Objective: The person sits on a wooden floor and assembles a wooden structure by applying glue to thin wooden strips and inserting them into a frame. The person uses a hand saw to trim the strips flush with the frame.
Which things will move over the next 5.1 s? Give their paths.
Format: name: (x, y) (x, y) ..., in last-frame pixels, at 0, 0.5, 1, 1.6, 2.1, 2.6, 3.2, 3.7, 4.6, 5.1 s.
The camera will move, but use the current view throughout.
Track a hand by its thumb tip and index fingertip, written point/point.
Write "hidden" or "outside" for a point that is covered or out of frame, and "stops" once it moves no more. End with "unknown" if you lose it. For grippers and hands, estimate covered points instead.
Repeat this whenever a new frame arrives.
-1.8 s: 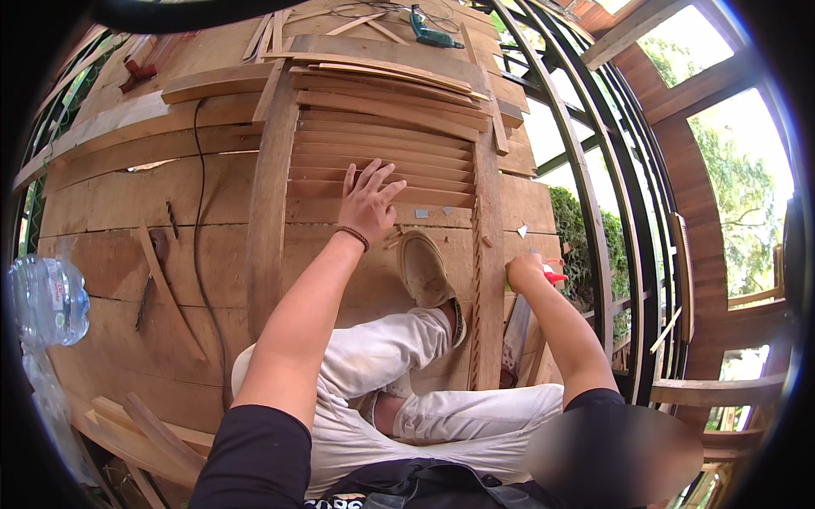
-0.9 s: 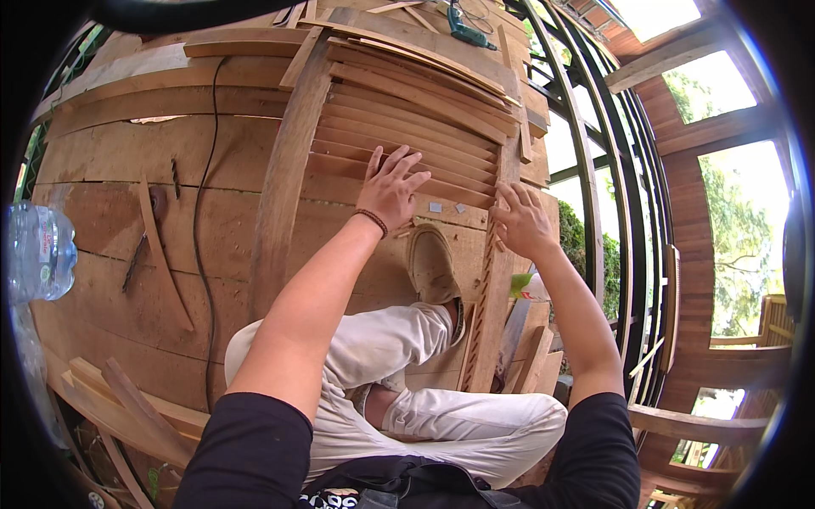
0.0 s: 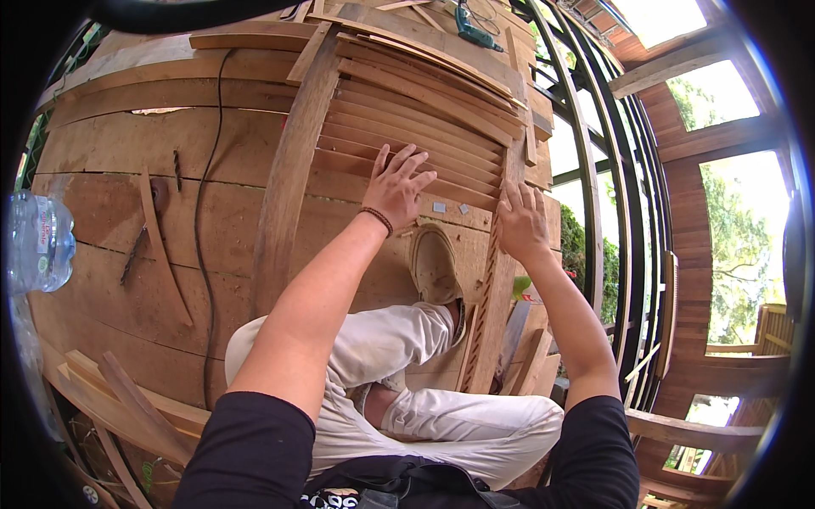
left hand: (415, 194)/(432, 177) (415, 193)/(433, 177) (414, 194)/(431, 176) (415, 197)/(433, 176) (404, 191)/(418, 171) (315, 176)/(331, 147) (314, 172)/(328, 150) (315, 172)/(331, 150) (321, 177)/(337, 153) (319, 177)/(338, 153)
right hand: (501, 218)/(504, 205) (502, 222)/(502, 209) (499, 219)/(501, 198) (522, 246)/(536, 226) (473, 249)/(486, 226) (428, 198)/(428, 177) (430, 192)/(427, 181) (430, 192)/(426, 179) (438, 192)/(437, 176) (436, 197)/(434, 175)

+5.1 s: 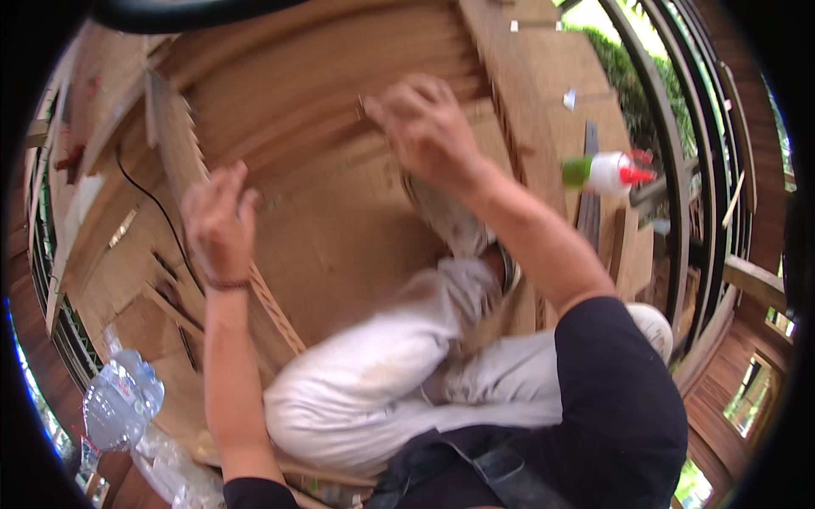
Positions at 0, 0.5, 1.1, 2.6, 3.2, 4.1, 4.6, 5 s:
left hand: (249, 202)/(242, 169) (253, 212)/(250, 183) (260, 201)/(253, 171) (257, 191)/(249, 160) (265, 186)/(250, 163) (235, 160)/(253, 166) (244, 160)/(266, 168) (240, 152)/(265, 160)
right hand: (391, 127)/(369, 104) (393, 126)/(372, 107) (394, 131)/(376, 109) (320, 160)/(299, 138) (368, 146)/(372, 123) (418, 83)/(415, 114) (428, 87)/(430, 122) (426, 76)/(428, 106)

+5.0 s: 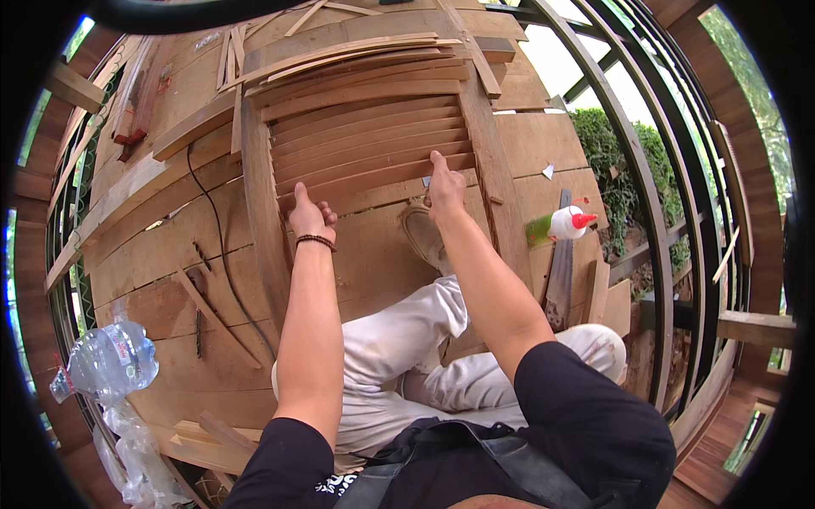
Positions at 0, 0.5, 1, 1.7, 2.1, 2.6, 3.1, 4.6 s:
left hand: (296, 183)/(312, 195) (301, 190)/(319, 202) (302, 187)/(321, 200) (304, 184)/(323, 199) (276, 217)/(249, 212) (291, 224)/(260, 225) (292, 223)/(262, 225) (280, 231)/(249, 233)
right hand: (435, 152)/(435, 174) (437, 160)/(440, 184) (440, 158)/(442, 182) (440, 162)/(444, 186) (451, 194)/(458, 191) (455, 186)/(484, 149) (468, 191)/(491, 168) (464, 176)/(464, 164)

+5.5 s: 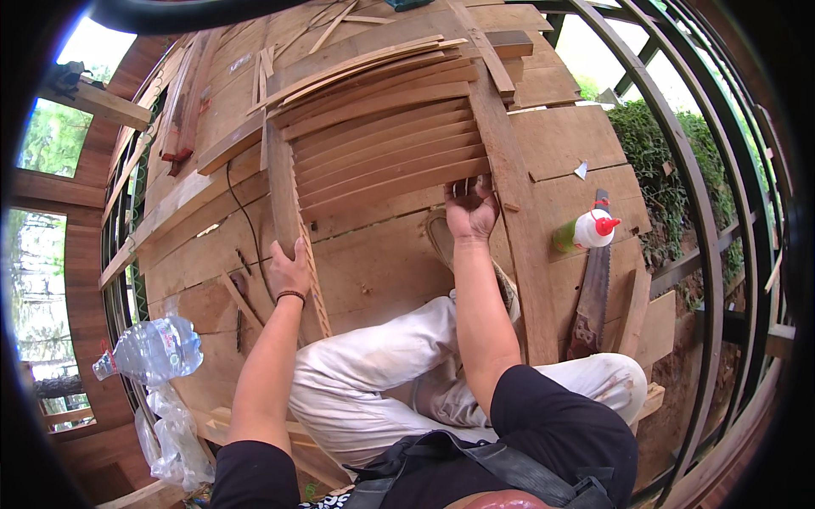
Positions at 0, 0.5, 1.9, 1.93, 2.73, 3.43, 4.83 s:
left hand: (300, 239)/(273, 241) (304, 237)/(278, 241) (315, 232)/(291, 235) (315, 232)/(292, 236) (313, 228)/(293, 234) (301, 239)/(296, 238) (342, 360)/(347, 367)
right hand: (478, 187)/(485, 167) (474, 184)/(468, 170) (478, 181)/(499, 136) (482, 179)/(509, 139) (493, 158)/(524, 126) (505, 197)/(536, 172) (524, 235)/(555, 219)

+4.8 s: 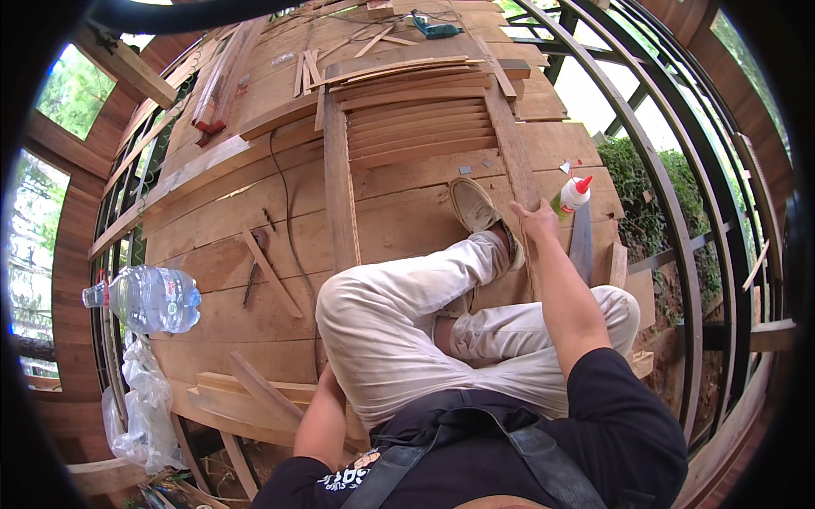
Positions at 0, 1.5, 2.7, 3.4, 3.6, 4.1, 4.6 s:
thin wooden slat: (413, 95) (413, 95) (413, 95) (413, 95) (413, 95) (415, 99) (374, 79)
right hand: (521, 207)/(544, 200) (512, 195)/(532, 175) stops

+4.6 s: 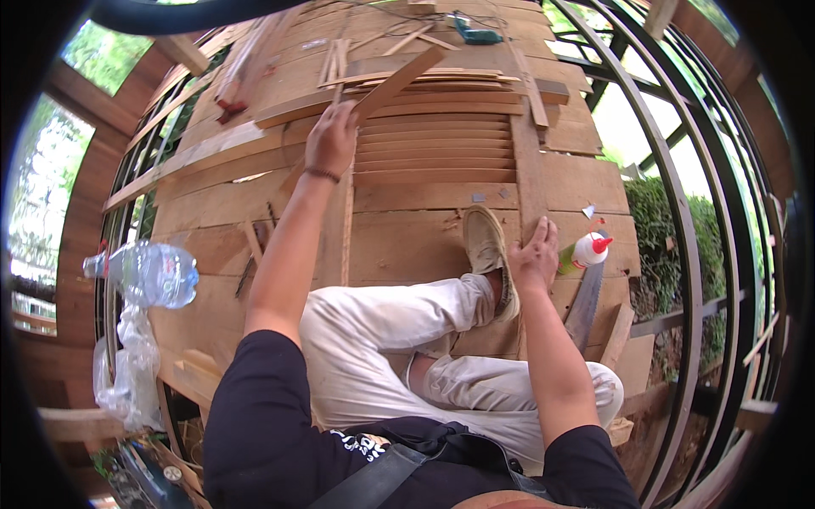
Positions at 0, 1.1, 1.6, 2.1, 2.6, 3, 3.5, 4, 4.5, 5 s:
thin wooden slat: (386, 90) (412, 214) (443, 214) (448, 192) (442, 189) (441, 190) (441, 185) (439, 183) (443, 184) (442, 176)
left hand: (359, 118)/(358, 112) (353, 265)/(353, 246) (393, 194)/(395, 192) (388, 190)/(392, 189) (381, 191)/(384, 188) (379, 192)/(383, 188) (378, 190)/(381, 188) (379, 191)/(382, 188) (387, 195)/(391, 196) (422, 227)/(421, 233)
right hand: (518, 243)/(547, 218) (466, 282)/(485, 273) (504, 262)/(516, 244) (527, 202)/(543, 193) (520, 200)/(534, 186) (519, 201)/(534, 189) (517, 206)/(529, 183) (520, 204)/(529, 184) (522, 201)/(527, 188) (620, 270)/(620, 269)

